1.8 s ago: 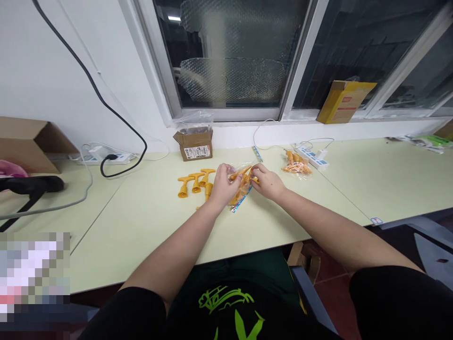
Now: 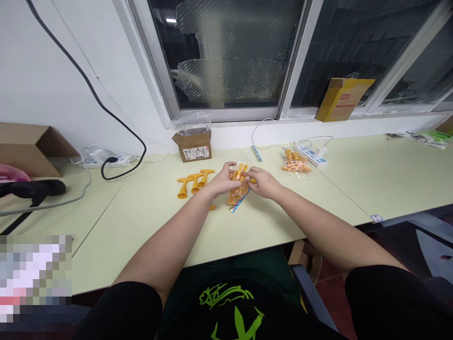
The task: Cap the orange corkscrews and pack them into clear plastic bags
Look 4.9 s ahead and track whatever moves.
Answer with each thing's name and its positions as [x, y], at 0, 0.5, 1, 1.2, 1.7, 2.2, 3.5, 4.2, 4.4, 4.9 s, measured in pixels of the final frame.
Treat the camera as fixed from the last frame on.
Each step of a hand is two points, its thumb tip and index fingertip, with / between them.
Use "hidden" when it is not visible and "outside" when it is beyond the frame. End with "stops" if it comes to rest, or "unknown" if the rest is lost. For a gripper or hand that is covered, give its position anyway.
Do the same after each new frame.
clear plastic bag full of orange corkscrews: [239, 187] [240, 189] [236, 186] [239, 189] [238, 193] [241, 200] hidden [325, 183] stops
orange T-shaped corkscrew: [212, 207] [212, 207] [212, 207] [212, 207] [212, 207] [212, 207] [212, 207] [212, 207] [212, 207] [206, 186]
left hand: [241, 186]/[237, 166] [237, 170]/[235, 168] [227, 156]/[219, 161] [231, 170]/[228, 168] [238, 190]/[237, 184] [237, 193]/[235, 186] [195, 223]/[196, 219] [191, 226]/[191, 223] [198, 216]/[201, 213] [215, 217]/[220, 211]
right hand: [248, 181]/[241, 176] [252, 172]/[250, 173] [245, 186]/[245, 169] [245, 182]/[246, 174] [239, 188]/[236, 183] [243, 183]/[241, 182] unknown

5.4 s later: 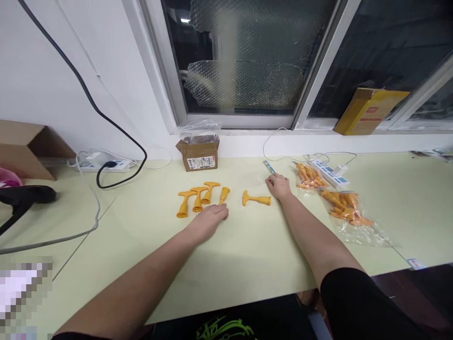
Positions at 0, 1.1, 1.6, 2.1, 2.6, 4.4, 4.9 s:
clear plastic bag with colorful header: [258, 172] [230, 193] [224, 201] [231, 208] [232, 208] [235, 229] [236, 225]
orange T-shaped corkscrew: [224, 196] [225, 215] stops
left hand: [219, 219]/[227, 222] [199, 199]/[199, 195] [201, 203]/[205, 207] [207, 213]/[215, 210] [213, 218]/[223, 218] unknown
right hand: [268, 181]/[267, 182] [264, 196]/[263, 184] [259, 200]/[260, 186] [260, 204]/[257, 200] [251, 203]/[248, 204] [222, 243]/[214, 215] [226, 224]/[217, 213]

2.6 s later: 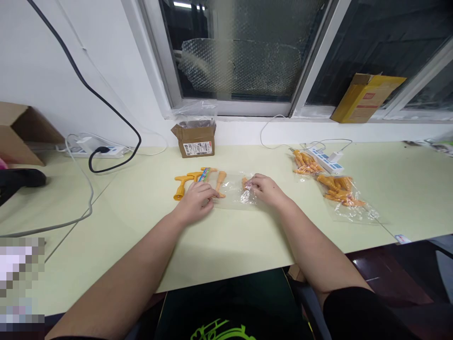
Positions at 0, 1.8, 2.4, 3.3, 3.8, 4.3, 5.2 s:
clear plastic bag with colorful header: [228, 189] [231, 207] [231, 203] [234, 206] [230, 206] [208, 191] [214, 186]
right hand: [247, 185]/[244, 188] [218, 222]/[210, 196] [222, 204]/[213, 194] [216, 203]/[211, 184] [216, 210]/[206, 190] [228, 210]/[216, 190] [249, 193]/[248, 197]

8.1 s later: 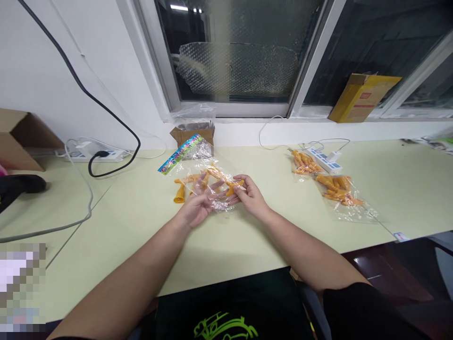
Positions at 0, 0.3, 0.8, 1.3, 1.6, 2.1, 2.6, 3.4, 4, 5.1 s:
clear plastic bag with colorful header: [203, 176] [204, 176] [211, 184] [211, 188] [216, 198] [217, 205] [221, 214] [219, 221] [215, 223] [220, 223]
orange T-shaped corkscrew: [221, 179] [214, 191] [209, 189] [208, 192] [211, 199] [212, 211] [213, 216] [219, 227] [207, 229] [210, 232]
orange T-shaped corkscrew: [219, 180] [219, 180] [219, 180] [219, 180] [219, 180] [219, 180] [219, 180] [219, 180] [219, 180] [241, 175]
left hand: [213, 203]/[208, 173] [215, 201]/[219, 182] [222, 208]/[227, 195] [227, 212]/[234, 194] [231, 216]/[242, 206] [231, 255]/[246, 250] [210, 201]/[215, 195] [216, 206]/[220, 201] [209, 196]/[215, 199] [210, 199]/[218, 203]
right hand: [232, 187]/[234, 180] [229, 193]/[229, 189] [223, 199]/[226, 190] [222, 197]/[225, 186] [226, 197]/[225, 191] [227, 223]/[222, 196] [229, 220]/[222, 215] [230, 222]/[226, 213] [228, 222]/[221, 219] [244, 182]/[243, 180]

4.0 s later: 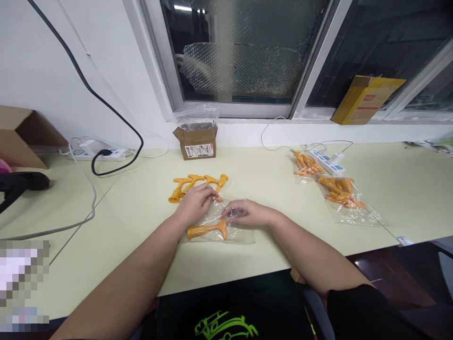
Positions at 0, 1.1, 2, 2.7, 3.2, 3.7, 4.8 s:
clear plastic bag with colorful header: [217, 223] [222, 223] [223, 217] [223, 221] [223, 217] [222, 215] [222, 204]
orange T-shaped corkscrew: [209, 230] [213, 232] [219, 224] [221, 227] [223, 225] [220, 225] [208, 213]
orange T-shaped corkscrew: [221, 184] [244, 176] [243, 209] [220, 217] [220, 218] [220, 218] [210, 204]
left hand: [212, 196]/[217, 199] [212, 199]/[220, 203] [212, 194]/[222, 194] [218, 195]/[225, 198] [215, 192]/[222, 194] [216, 192]/[224, 194] [247, 214]/[252, 215]
right hand: [230, 223]/[223, 219] [246, 183]/[245, 181] [252, 216]/[240, 207] [233, 213]/[225, 210] [227, 205]/[234, 213] [226, 210]/[233, 216] [238, 210]/[235, 202]

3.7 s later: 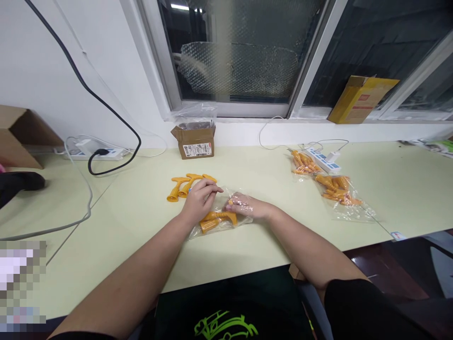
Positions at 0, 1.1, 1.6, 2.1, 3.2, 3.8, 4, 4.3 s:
clear plastic bag with colorful header: [221, 213] [220, 202] [218, 192] [221, 201] [223, 195] stops
orange T-shaped corkscrew: [218, 223] [206, 212] [209, 204] [208, 214] [221, 204] stops
orange T-shaped corkscrew: [218, 216] [208, 203] [210, 196] [209, 207] [220, 197] stops
left hand: [214, 191]/[222, 193] [245, 212]/[250, 213] [244, 213]/[248, 202] [250, 207]/[255, 202] [196, 201]/[196, 193] [194, 199]/[200, 198] stops
right hand: [224, 209]/[231, 214] [236, 208]/[233, 201] [237, 207]/[235, 206] unknown

